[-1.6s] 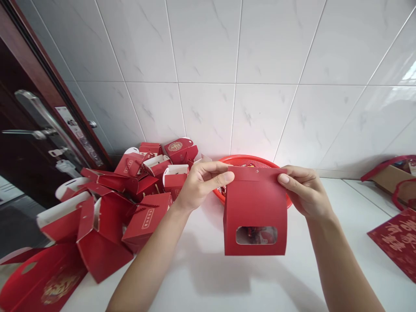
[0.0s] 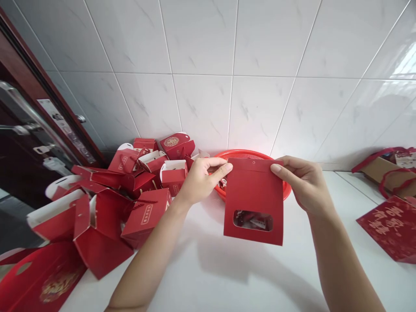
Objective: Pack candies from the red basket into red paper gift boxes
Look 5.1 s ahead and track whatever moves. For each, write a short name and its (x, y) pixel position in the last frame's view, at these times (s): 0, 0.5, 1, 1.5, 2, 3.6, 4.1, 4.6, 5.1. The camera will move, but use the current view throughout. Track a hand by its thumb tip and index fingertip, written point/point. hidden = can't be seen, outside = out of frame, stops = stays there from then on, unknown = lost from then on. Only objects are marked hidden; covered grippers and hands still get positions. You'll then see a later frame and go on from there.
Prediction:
red gift box with clear window: (254, 200) (252, 204) (254, 207) (359, 208) (395, 233) (378, 252) stops
small red gift box with cord handles: (146, 215) (146, 215) (146, 215) (146, 215) (146, 215) (146, 215) (146, 215) (151, 223) (209, 222)
left hand: (238, 164)/(223, 181) (238, 166)/(228, 182) (236, 167)/(226, 183) (237, 162)/(235, 159) (245, 169)/(239, 163) (205, 164)/(206, 164) unknown
right hand: (271, 164)/(269, 175) (269, 164)/(268, 173) (271, 167)/(270, 176) (375, 182)/(375, 179) (411, 223)/(415, 222) unknown

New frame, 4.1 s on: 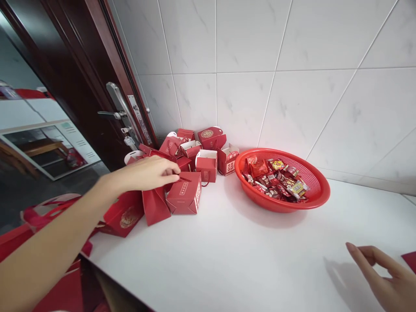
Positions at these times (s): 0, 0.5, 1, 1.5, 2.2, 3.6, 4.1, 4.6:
small red gift box with cord handles: (185, 192) (185, 195) (234, 205) (271, 226) (258, 226) stops

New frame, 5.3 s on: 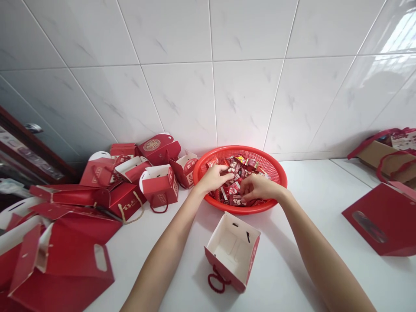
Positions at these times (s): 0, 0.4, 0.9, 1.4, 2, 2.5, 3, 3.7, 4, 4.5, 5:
bunch of red and white wrapped candies: hidden hidden hidden hidden hidden (238, 177) (237, 174) (231, 168) (224, 158) stops
left hand: (235, 175)/(224, 178) (235, 175)/(224, 178) (238, 173)/(234, 175) (237, 173)/(234, 176) (236, 172)/(236, 174) (229, 172)/(240, 170) (229, 171)/(240, 170) (235, 166)/(236, 166) (223, 156)/(222, 157) (222, 155)/(220, 157) (221, 154)/(218, 157)
right hand: (242, 200)/(244, 197) (243, 197)/(246, 199) (245, 167)/(250, 176) (250, 166)/(251, 170) (246, 173)/(250, 174) (244, 180)/(249, 181) (239, 173)/(249, 185) (249, 169)/(246, 166) (261, 175)/(252, 169) (256, 182)/(249, 172) (252, 177)/(249, 172)

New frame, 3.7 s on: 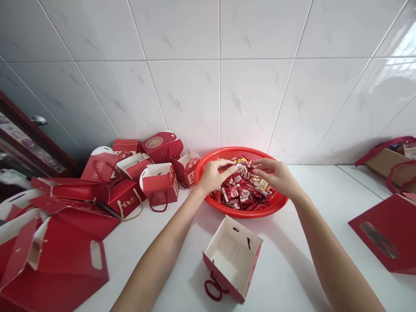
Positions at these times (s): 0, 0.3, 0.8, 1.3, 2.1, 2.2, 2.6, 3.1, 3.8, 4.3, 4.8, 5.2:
bunch of red and white wrapped candies: (235, 170) (227, 159) (225, 159) (225, 158) (226, 160) (226, 160) (233, 162) (238, 164) (230, 161) stops
dark red candy with gold print: hidden hidden hidden (253, 174) (250, 166) (251, 162) (240, 166) (240, 168) (234, 164) stops
left hand: (239, 168)/(240, 168) (227, 157)/(225, 157) (225, 156)/(223, 158) (225, 155)/(221, 158) (226, 157)/(223, 157) (226, 158)/(223, 153) (231, 161)/(232, 156) (234, 165)/(233, 156) (229, 161)/(226, 153) stops
right hand: (253, 172)/(250, 168) (265, 178)/(255, 172) (259, 186)/(252, 175) (255, 180)/(252, 175) (249, 168)/(249, 162) (250, 164)/(250, 160) (246, 167)/(249, 165) (249, 161)/(248, 162) (261, 179)/(252, 168) (261, 179)/(253, 174) (254, 167)/(257, 162) (261, 160)/(261, 154)

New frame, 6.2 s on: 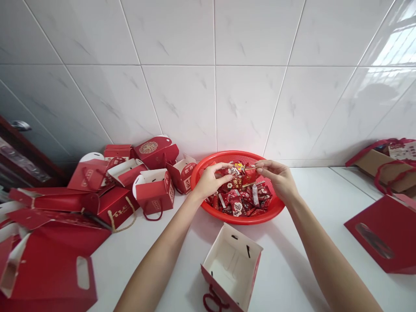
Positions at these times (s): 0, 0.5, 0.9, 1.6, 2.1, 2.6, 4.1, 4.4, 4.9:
bunch of red and white wrapped candies: (235, 177) (234, 176) (234, 177) (236, 184) (235, 180) (235, 180) (236, 180) (237, 181) (228, 171)
bright red candy packet with gold edges: (250, 174) (248, 176) (246, 174) (245, 171) (246, 170) (245, 170) (244, 166) (244, 166) (229, 155)
left hand: (234, 176)/(234, 167) (235, 175)/(234, 167) (235, 176)/(235, 166) (238, 181)/(238, 171) (234, 174)/(234, 165) (233, 173)/(234, 167) (234, 171)/(231, 171) (238, 175)/(233, 172) (227, 163)/(222, 164)
right hand: (256, 169)/(257, 168) (254, 175)/(264, 175) (252, 172)/(257, 166) (248, 171)/(255, 171) (247, 171)/(249, 169) (247, 171)/(247, 169) (245, 171)/(241, 169) (245, 171)/(242, 171) (262, 164)/(263, 164)

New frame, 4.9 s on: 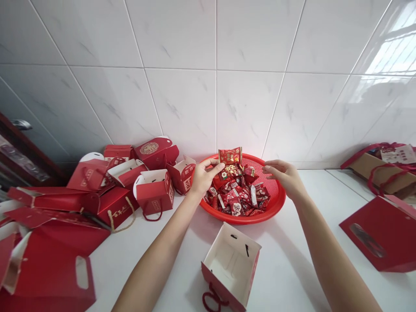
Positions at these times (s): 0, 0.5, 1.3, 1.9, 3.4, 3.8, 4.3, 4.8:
bright red candy packet with gold edges: (230, 157) (230, 156) (230, 156) (229, 156) (233, 159) (235, 163) (234, 159) (254, 152)
small pinkish red wrapped candy: hidden hidden (254, 171) (251, 166) (250, 163) (242, 167) (246, 163) (264, 155)
left hand: (228, 165)/(223, 165) (228, 165)/(222, 165) (228, 165)/(223, 165) (226, 164)/(221, 165) (230, 166)/(224, 167) (233, 169)/(229, 171) (231, 166)/(225, 168) (232, 167)/(227, 152)
right hand: (262, 166)/(262, 166) (242, 165)/(243, 164) (249, 171)/(251, 171) (249, 173)/(249, 169) (250, 169)/(252, 162) (241, 171)/(240, 162) (246, 163)/(249, 162) (267, 152)/(272, 155)

